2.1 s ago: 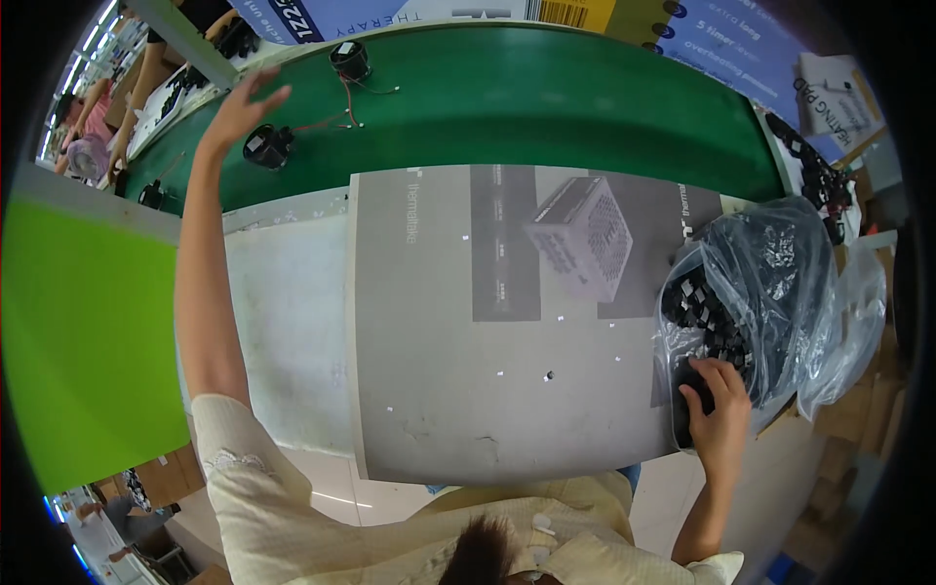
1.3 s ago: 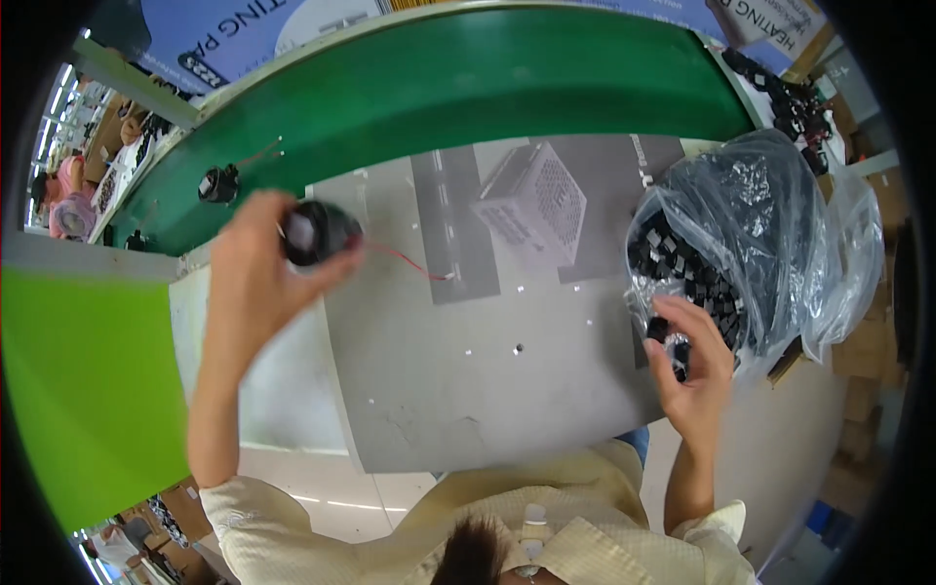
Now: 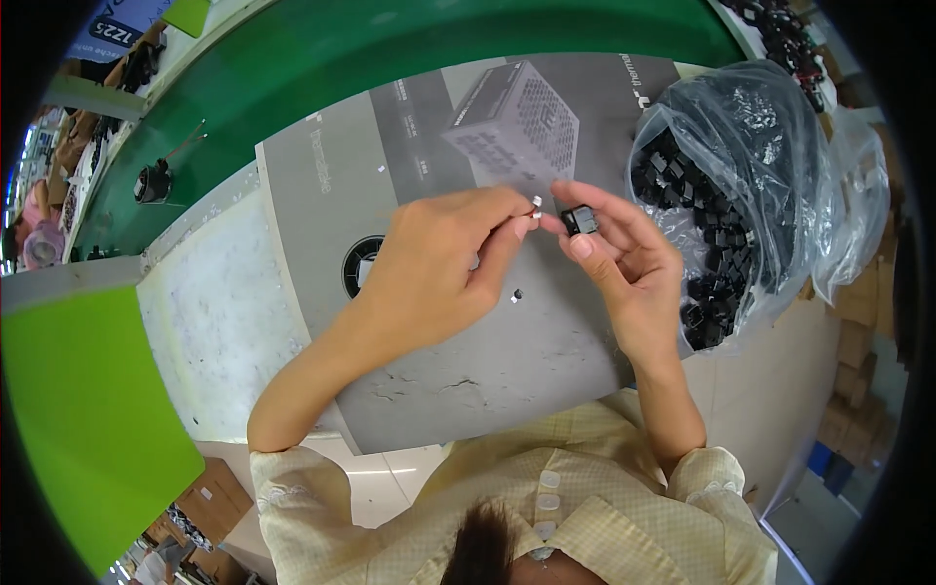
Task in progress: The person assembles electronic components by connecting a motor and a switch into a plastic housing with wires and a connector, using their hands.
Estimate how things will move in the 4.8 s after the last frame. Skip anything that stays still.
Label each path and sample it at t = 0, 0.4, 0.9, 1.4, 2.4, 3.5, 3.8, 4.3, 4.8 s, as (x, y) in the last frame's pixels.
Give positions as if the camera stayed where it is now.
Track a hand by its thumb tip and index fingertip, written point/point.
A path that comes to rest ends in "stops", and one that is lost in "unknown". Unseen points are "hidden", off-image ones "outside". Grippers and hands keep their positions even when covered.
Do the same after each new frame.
round black motor housing with red wires: (366, 265) (366, 265) (366, 265) (366, 265) hidden (448, 259) (463, 254) (483, 250) (514, 262)
small black plastic connector: (579, 221) (565, 222) (561, 240) (552, 248) (538, 280) (509, 264) (534, 254) (553, 257) (574, 252)
left hand: (522, 226)/(521, 221) (529, 244)/(518, 258) (528, 268)/(514, 282) (525, 267)/(502, 285) (499, 300)/(491, 276) (439, 326)/(462, 234) (462, 338)/(477, 224) (487, 339)/(505, 200) (519, 347)/(520, 194)
right hand: (572, 242)/(569, 188) (568, 244)/(564, 187) (568, 247)/(549, 216) (557, 260)/(549, 225) (538, 301)/(542, 259) (514, 285)/(512, 248) (532, 277)/(540, 233) (545, 277)/(563, 243) (564, 272)/(595, 224)

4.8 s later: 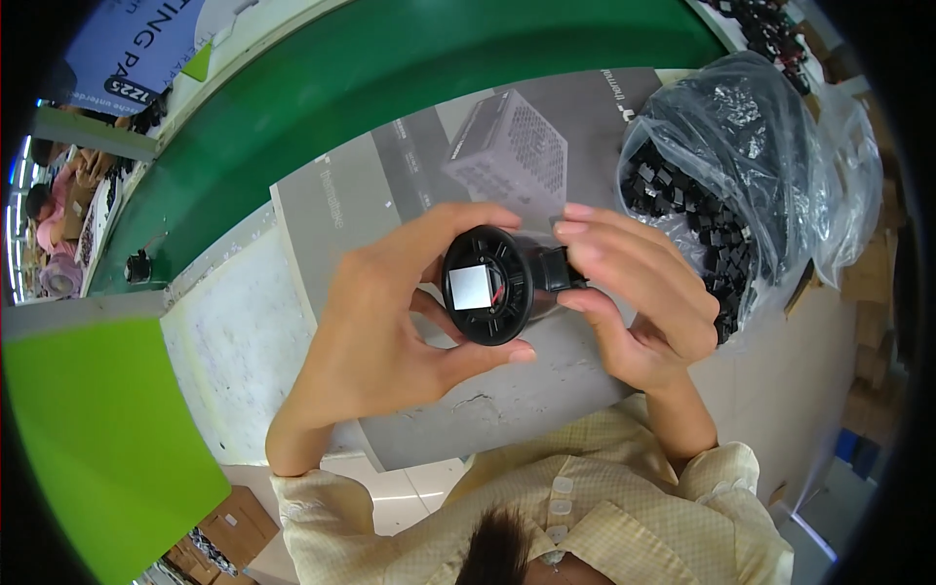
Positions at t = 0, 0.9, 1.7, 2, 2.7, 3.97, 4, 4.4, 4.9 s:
round black motor housing with red wires: (490, 284) (560, 310) (557, 298) (458, 218) (201, 204) (148, 255) stops
small black plastic connector: (559, 269) (577, 319) (597, 296) (516, 214) (218, 189) hidden hidden hidden hidden
clear plastic bag of black connectors: (720, 183) (720, 183) (720, 183) (720, 183) (720, 183) (736, 176) (737, 176) (738, 175) (730, 172)
left hand: (519, 359)/(507, 221) (522, 352)/(548, 252) (541, 352)/(547, 232) (475, 284)/(456, 163) (211, 230)/(194, 189) (659, 221)/(649, 144) (663, 217)/(650, 140) (681, 248)/(678, 145) (689, 224)/(664, 134)
right hand: (554, 287)/(573, 243) (592, 335)/(602, 283) (590, 322)/(612, 242) (599, 284)/(630, 193) (652, 274)/(649, 229) (683, 270)/(727, 221) (684, 260)/(729, 214) (718, 158)/(753, 138) (683, 165)/(691, 134)

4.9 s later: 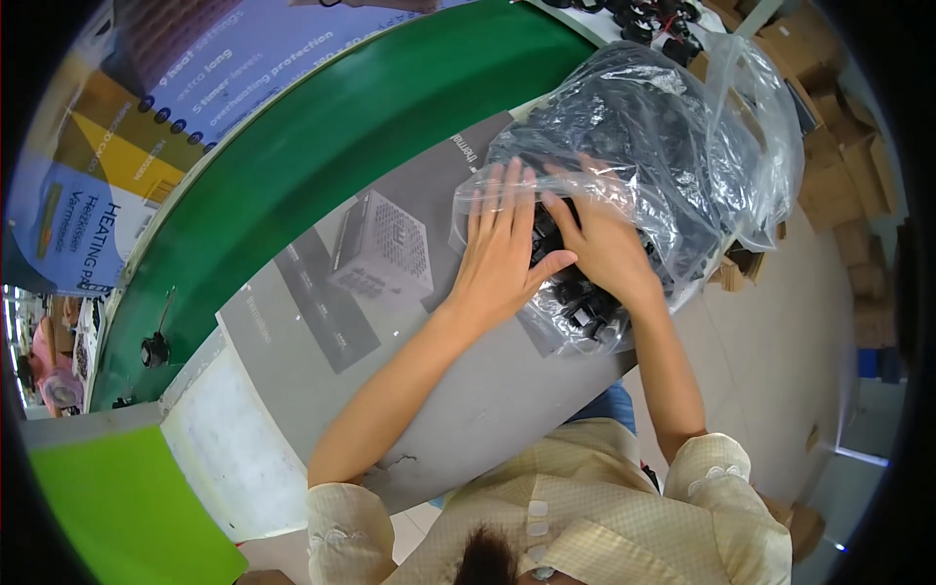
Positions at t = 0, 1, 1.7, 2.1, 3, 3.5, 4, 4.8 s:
small black plastic connector: hidden hidden hidden hidden (322, 306) (324, 316) (336, 312) (337, 327)
clear plastic bag of black connectors: (614, 183) (606, 188) (606, 189) (598, 206) stops
left hand: (572, 256)/(526, 176) (579, 269)/(546, 195) (583, 279)/(578, 204) (514, 319)/(520, 279) (310, 331)/(292, 309) (321, 342)/(317, 326) (343, 344)/(332, 312) (343, 338)/(331, 321)
right hand: (557, 197)/(563, 160) (601, 218)/(611, 212) (589, 350)/(604, 290) (592, 311)/(591, 279) (321, 315)/(306, 286) (327, 325)/(316, 297) (335, 311)/(330, 293) (333, 324)/(327, 306)

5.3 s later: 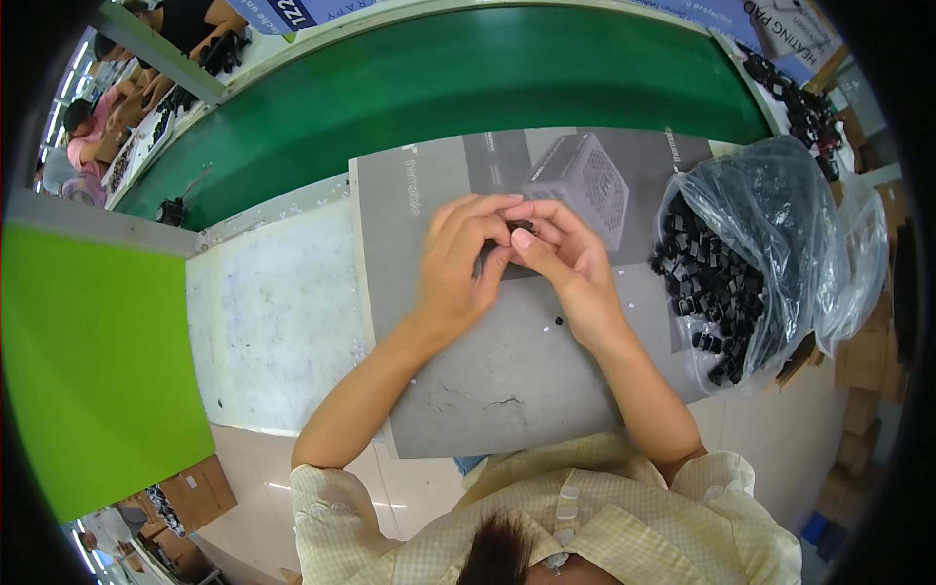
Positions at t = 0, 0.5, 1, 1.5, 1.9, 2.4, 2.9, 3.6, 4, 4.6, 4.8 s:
left hand: (509, 242)/(506, 229) (507, 243)/(510, 232) (495, 246)/(497, 251) (500, 248)/(504, 248) (502, 246)/(499, 244) (496, 247)/(495, 243) (497, 247)/(501, 236) (495, 236)/(499, 224) (508, 255)/(510, 224) (502, 254)/(504, 226) (498, 254)/(501, 228)
right hand: (520, 232)/(508, 208) (541, 227)/(508, 207) (538, 231)/(504, 210) (533, 233)/(501, 211) (524, 232)/(502, 212) (512, 238)/(502, 209) (516, 234)/(511, 204) (513, 237)/(511, 211) (513, 235)/(513, 214) (517, 244)/(519, 215) (516, 249)/(511, 215)

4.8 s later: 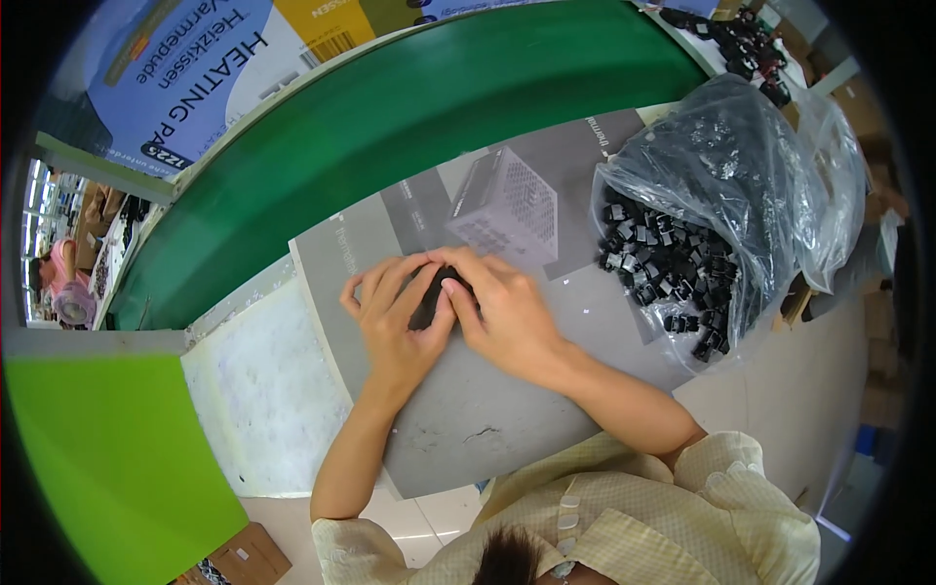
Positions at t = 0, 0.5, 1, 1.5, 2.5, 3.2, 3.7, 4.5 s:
left hand: (442, 293)/(437, 270) (442, 297)/(433, 272) (439, 292)/(429, 268) (439, 293)/(430, 270) (430, 288)/(428, 269) (429, 283)/(430, 271) (424, 276)/(425, 268) (431, 270)/(433, 257)
right hand: (454, 286)/(440, 256) (455, 303)/(438, 255) (452, 299)/(433, 257) (453, 300)/(432, 259) (452, 286)/(444, 257) (445, 301)/(436, 266) (446, 301)/(432, 256) (437, 315)/(429, 246)

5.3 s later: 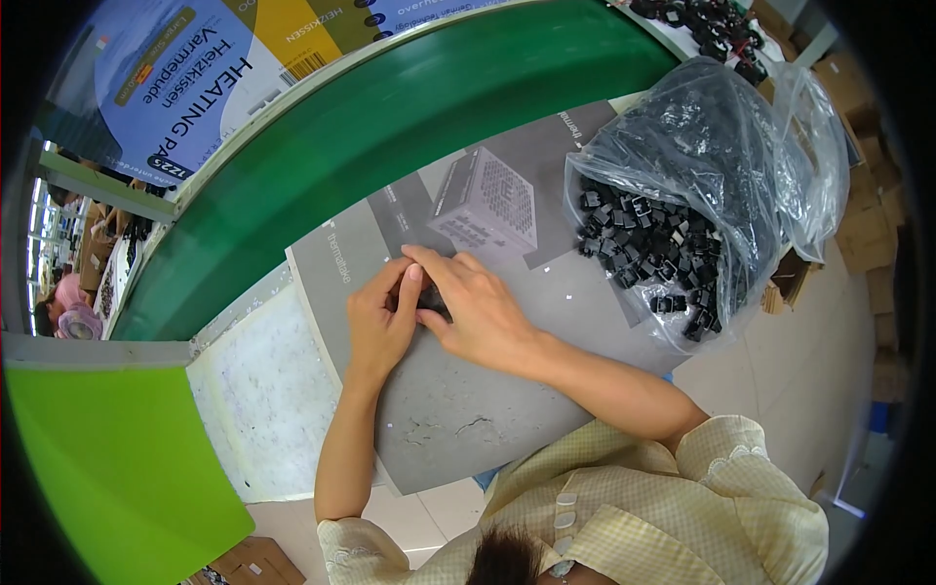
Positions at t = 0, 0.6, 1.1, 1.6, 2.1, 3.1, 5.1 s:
left hand: (416, 269)/(419, 264) (415, 271)/(421, 267) (432, 288)/(431, 271) (435, 307)/(434, 290) (434, 304)/(436, 289) stops

